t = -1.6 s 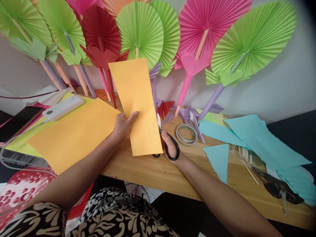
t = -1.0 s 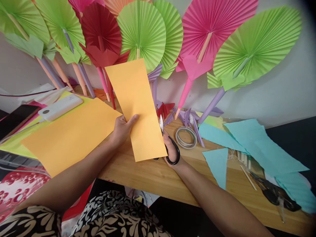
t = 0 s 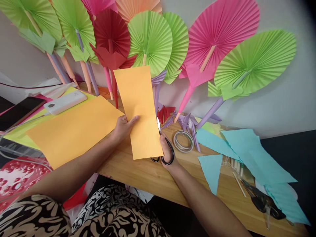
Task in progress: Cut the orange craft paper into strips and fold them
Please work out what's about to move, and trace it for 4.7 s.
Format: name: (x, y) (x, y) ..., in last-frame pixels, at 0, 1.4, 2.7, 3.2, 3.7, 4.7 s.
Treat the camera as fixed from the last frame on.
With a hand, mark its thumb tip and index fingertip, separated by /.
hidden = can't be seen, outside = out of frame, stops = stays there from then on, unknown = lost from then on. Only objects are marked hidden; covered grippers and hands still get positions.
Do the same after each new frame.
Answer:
left hand: (140, 116)/(140, 117) (139, 104)/(141, 105) (142, 112)/(142, 110) stops

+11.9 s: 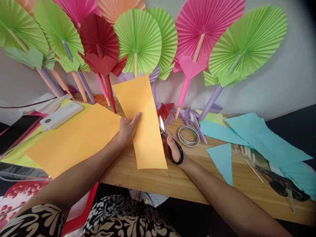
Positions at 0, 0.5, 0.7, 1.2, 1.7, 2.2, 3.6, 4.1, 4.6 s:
orange paper strip: (144, 122) (147, 126) stops
left hand: (140, 112)/(140, 110) (144, 115)/(145, 115) stops

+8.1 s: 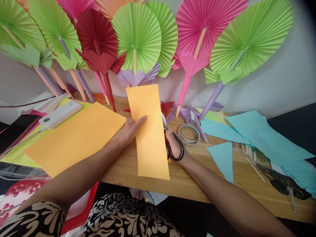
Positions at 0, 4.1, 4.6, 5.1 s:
orange paper strip: (149, 130) (150, 136) (149, 136) (151, 139)

